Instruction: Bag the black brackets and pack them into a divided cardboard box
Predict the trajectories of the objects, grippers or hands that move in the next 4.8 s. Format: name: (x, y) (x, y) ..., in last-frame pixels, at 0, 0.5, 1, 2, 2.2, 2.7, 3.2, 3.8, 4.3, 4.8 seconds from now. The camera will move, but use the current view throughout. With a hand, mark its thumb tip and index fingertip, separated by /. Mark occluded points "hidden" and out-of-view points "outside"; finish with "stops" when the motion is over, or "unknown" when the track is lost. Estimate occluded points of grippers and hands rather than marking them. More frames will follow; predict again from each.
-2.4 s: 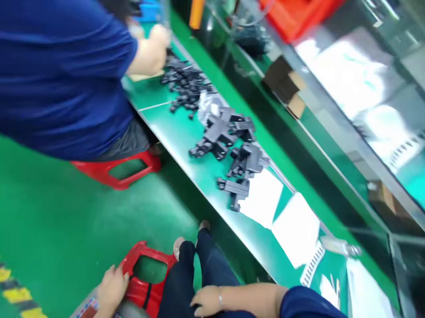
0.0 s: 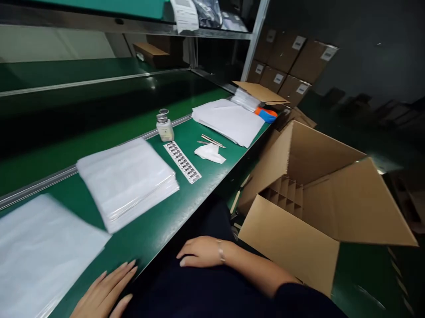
black plastic bracket: outside outside outside outside outside outside (55, 241) (76, 240) (60, 254) (55, 258)
divided cardboard box: (305, 203) (311, 192) (307, 198) hidden hidden hidden hidden hidden hidden hidden
left hand: (128, 292)/(138, 266) (238, 206)/(241, 199) (194, 213)/(200, 202) outside outside outside (17, 283)/(6, 263) outside/(0, 262) outside outside
right hand: (185, 263)/(181, 255) (275, 213)/(282, 212) (274, 202)/(279, 199) (188, 197)/(183, 185) (109, 219)/(102, 206) (116, 214)/(104, 203) (39, 252)/(56, 236) (60, 252)/(67, 260) (65, 215)/(88, 223) (61, 223)/(82, 224)

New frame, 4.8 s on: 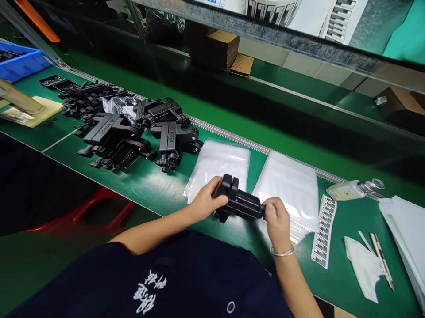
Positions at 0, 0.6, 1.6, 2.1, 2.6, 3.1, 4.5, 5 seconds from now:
black plastic bracket: (238, 201) (239, 203) (238, 201) (241, 207) (239, 197) (243, 193) (242, 194) (232, 177)
left hand: (230, 196)/(228, 185) (221, 206)/(232, 187) (229, 204)/(224, 185) (233, 215)/(231, 190) (224, 183)/(229, 179) (229, 185)/(231, 178) (228, 183)/(232, 177) (211, 160)/(223, 167)
right hand: (265, 201)/(262, 206) (254, 217)/(261, 199) (274, 208)/(267, 201) (272, 201)/(267, 221) (268, 205)/(261, 200) (267, 198)/(261, 195) (270, 197)/(263, 195) (248, 219)/(242, 203)

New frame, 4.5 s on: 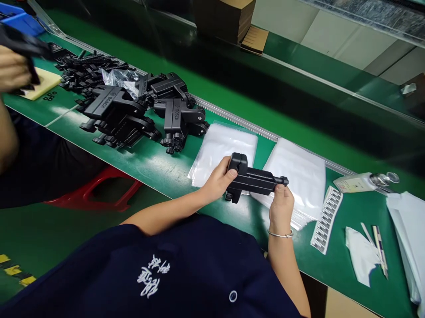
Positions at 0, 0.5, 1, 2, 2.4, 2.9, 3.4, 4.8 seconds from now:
black plastic bracket: (250, 179) (239, 162) (257, 182) (264, 194) (251, 187) (234, 191) (231, 178) (237, 184)
small barcode label: hidden hidden hidden hidden hidden hidden (319, 247) (341, 276)
left hand: (236, 167)/(239, 162) (218, 143)/(230, 151) (245, 167)/(250, 159) (236, 204)/(254, 171) (230, 169)/(241, 178) (238, 166)/(242, 179) (230, 168)/(231, 152) (271, 207)/(272, 201)
right hand: (277, 185)/(269, 183) (253, 204)/(248, 189) (274, 193)/(274, 182) (271, 211)/(275, 192) (272, 194)/(271, 191) (234, 208)/(245, 191) (328, 255)/(328, 245) (355, 287)/(345, 278)

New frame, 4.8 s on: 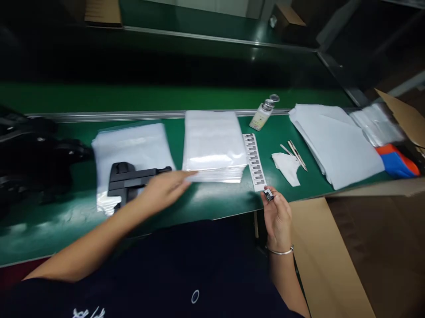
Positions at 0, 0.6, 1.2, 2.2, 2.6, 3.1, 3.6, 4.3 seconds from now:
black plastic bracket: (131, 183) (130, 193) (124, 194) (129, 191) (136, 190) (118, 178) (75, 173) (105, 172)
clear plastic bag: (133, 155) (133, 155) (133, 155) (133, 155) (133, 155) (133, 155) (134, 167) (134, 168)
small barcode label: (268, 193) (151, 188) (154, 190) (152, 189) (153, 189) (149, 179) (128, 173) (146, 165)
left hand: (189, 181)/(196, 173) (142, 188)/(149, 174) (141, 188)/(148, 175) (141, 201)/(151, 197) (146, 192)/(154, 184) (151, 211)/(155, 199) (143, 204)/(144, 196) (135, 192)/(132, 196)
right hand: (277, 194)/(271, 192) (151, 182)/(158, 186) (150, 182)/(160, 186) (167, 187)/(164, 171) (170, 186)/(160, 169) (169, 181)/(155, 158) (159, 179)/(135, 155) (162, 175)/(164, 147)

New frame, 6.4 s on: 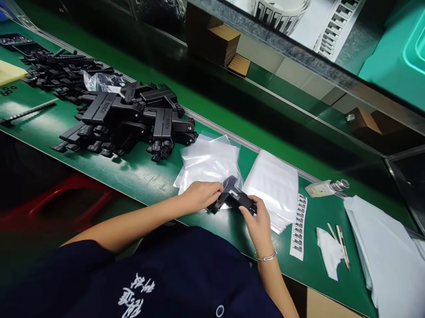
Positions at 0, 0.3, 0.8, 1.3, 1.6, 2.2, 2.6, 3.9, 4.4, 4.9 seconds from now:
black plastic bracket: (232, 195) (228, 181) (260, 187) (228, 214) (244, 228) hidden hidden hidden hidden hidden
black plastic bracket: (168, 125) (168, 125) (168, 125) (168, 125) (168, 125) (168, 125) (168, 125) (168, 125) (174, 123) (185, 133)
clear plastic bag: (211, 172) (219, 181) (265, 204) (234, 211) (247, 236) hidden hidden hidden hidden hidden
small barcode label: (234, 194) (233, 199) (230, 207) (226, 217) hidden hidden hidden hidden hidden hidden
left hand: (216, 192)/(218, 192) (248, 205)/(257, 198) (270, 224)/(281, 228) (235, 205)/(240, 175) (241, 232)/(255, 180) (307, 274)/(302, 264) (291, 271)/(290, 269) (285, 260)/(284, 263) (182, 126)/(161, 116) (179, 136)/(171, 119)
right hand: (243, 206)/(249, 198) (239, 200)/(238, 194) (261, 213)/(267, 205) (290, 222)/(288, 200) (248, 217)/(244, 206) unknown

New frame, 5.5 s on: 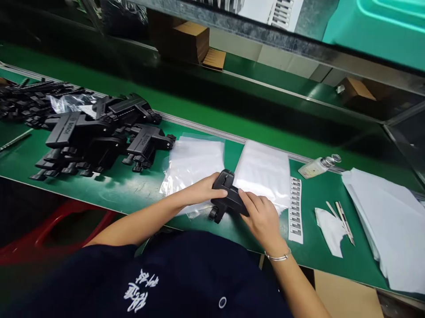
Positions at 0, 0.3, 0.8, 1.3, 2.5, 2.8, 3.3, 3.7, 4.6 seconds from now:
black plastic bracket: (227, 196) (232, 195) (232, 199) (242, 198) (216, 191) (229, 190) (237, 191) (239, 189) (236, 185)
left hand: (226, 187)/(228, 180) (231, 194)/(229, 178) (232, 182)/(233, 184) (220, 203)/(234, 187) (209, 184)/(207, 173) (216, 176)/(219, 175) (223, 184)/(222, 173) (223, 181)/(222, 171) (216, 177)/(217, 168)
right hand: (241, 210)/(239, 191) (271, 201)/(258, 200) (265, 215)/(262, 207) (263, 207)/(269, 197) (262, 199)/(254, 189) (255, 198)/(253, 193) (260, 192)/(255, 192) (261, 190)/(255, 190) (256, 187)/(251, 187)

